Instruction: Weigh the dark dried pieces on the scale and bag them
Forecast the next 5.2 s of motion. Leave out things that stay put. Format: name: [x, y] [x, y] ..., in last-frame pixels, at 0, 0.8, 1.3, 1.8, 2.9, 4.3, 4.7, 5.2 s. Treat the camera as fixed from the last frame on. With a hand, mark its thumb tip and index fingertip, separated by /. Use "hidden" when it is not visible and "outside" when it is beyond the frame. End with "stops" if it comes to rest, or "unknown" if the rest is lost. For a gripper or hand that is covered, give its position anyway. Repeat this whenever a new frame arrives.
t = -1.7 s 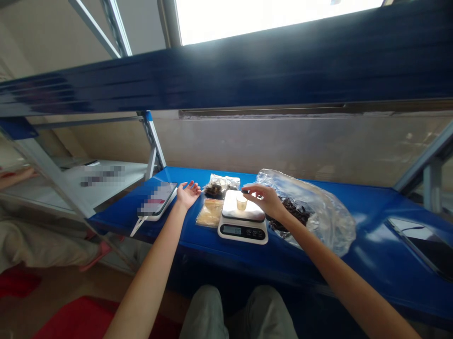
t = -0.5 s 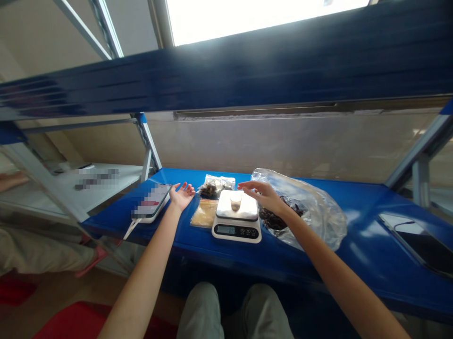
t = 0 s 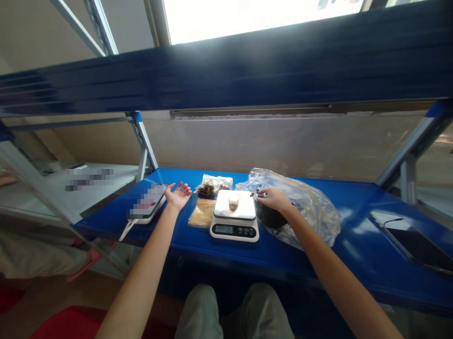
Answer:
right hand: [259, 198]/[258, 197] [250, 196]/[250, 196] [238, 192]/[234, 192] [249, 182]/[244, 177] [275, 198]/[276, 197] [273, 193]/[273, 190] stops

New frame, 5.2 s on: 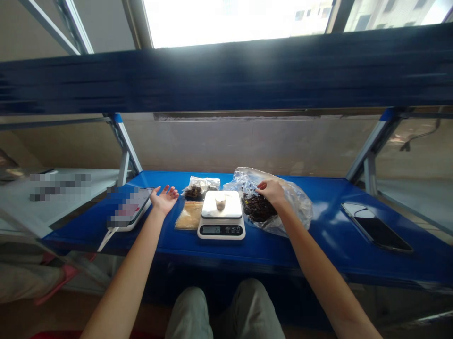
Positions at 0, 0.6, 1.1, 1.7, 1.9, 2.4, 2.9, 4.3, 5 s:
right hand: [258, 190]/[258, 188] [248, 189]/[250, 188] [248, 191]/[247, 190] [248, 193]/[245, 189] [248, 195]/[244, 188] [245, 197]/[244, 193] [245, 194]/[245, 195] [248, 201]/[243, 198] [249, 202]/[245, 200]

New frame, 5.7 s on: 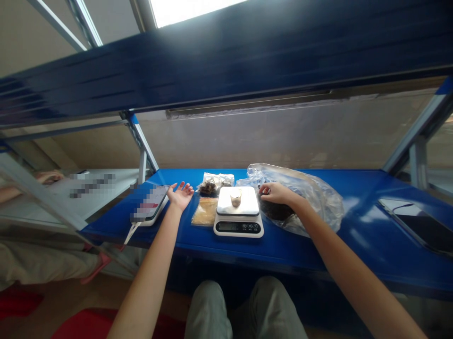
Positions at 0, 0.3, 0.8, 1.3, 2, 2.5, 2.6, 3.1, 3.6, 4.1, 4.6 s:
dark dried piece: hidden hidden [264, 190] [243, 194] [239, 195] stops
dark dried piece: hidden hidden hidden hidden [245, 199] [246, 198] [245, 191] [238, 192] [235, 197] stops
right hand: [264, 197]/[260, 195] [262, 193]/[262, 194] [262, 186]/[262, 187] [241, 184]/[242, 182] [245, 193]/[242, 182] [247, 197]/[241, 189] [247, 192]/[242, 184] [239, 190]/[237, 180] [269, 188]/[269, 186] [280, 191]/[279, 186] [282, 191]/[280, 190]

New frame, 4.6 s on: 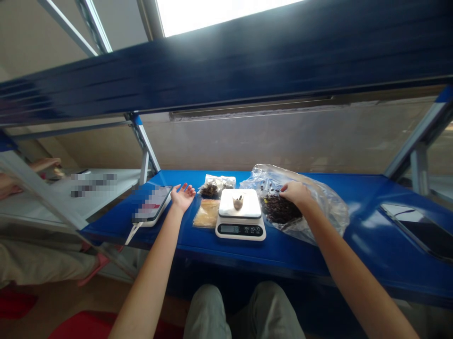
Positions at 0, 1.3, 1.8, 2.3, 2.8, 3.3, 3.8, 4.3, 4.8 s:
dark dried piece: hidden hidden hidden hidden hidden [261, 183] [235, 195] stops
right hand: [283, 194]/[281, 193] [276, 197]/[277, 196] [280, 192]/[278, 190] [276, 196]/[278, 196] [280, 192]/[279, 192] [260, 180]/[261, 177] [235, 193]/[234, 184] [244, 187]/[241, 183] [240, 195]/[235, 188]

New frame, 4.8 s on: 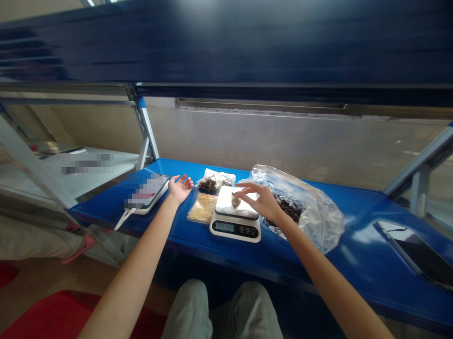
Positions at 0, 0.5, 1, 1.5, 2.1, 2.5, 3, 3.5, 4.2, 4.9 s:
right hand: [240, 193]/[235, 186] [269, 186]/[266, 182] [274, 194]/[271, 188] [281, 196]/[277, 189] [277, 193]/[276, 186] [280, 191]/[279, 185] [271, 195]/[273, 187] [270, 195]/[273, 188] [272, 192]/[273, 190] [267, 195]/[267, 192]

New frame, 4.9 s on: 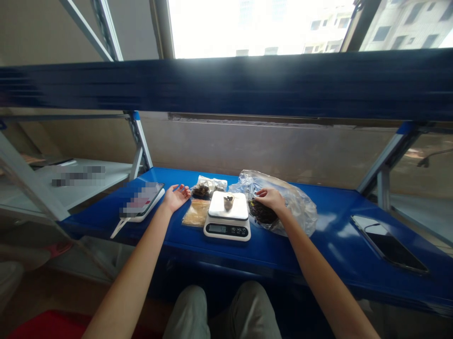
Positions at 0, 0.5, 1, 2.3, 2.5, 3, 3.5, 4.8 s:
left hand: [181, 186]/[181, 186] [180, 185]/[181, 185] [181, 185]/[181, 186] [181, 185]/[181, 185] [181, 185]/[181, 185] [181, 184]/[181, 185] [181, 184]/[182, 185] [173, 193]/[171, 194]

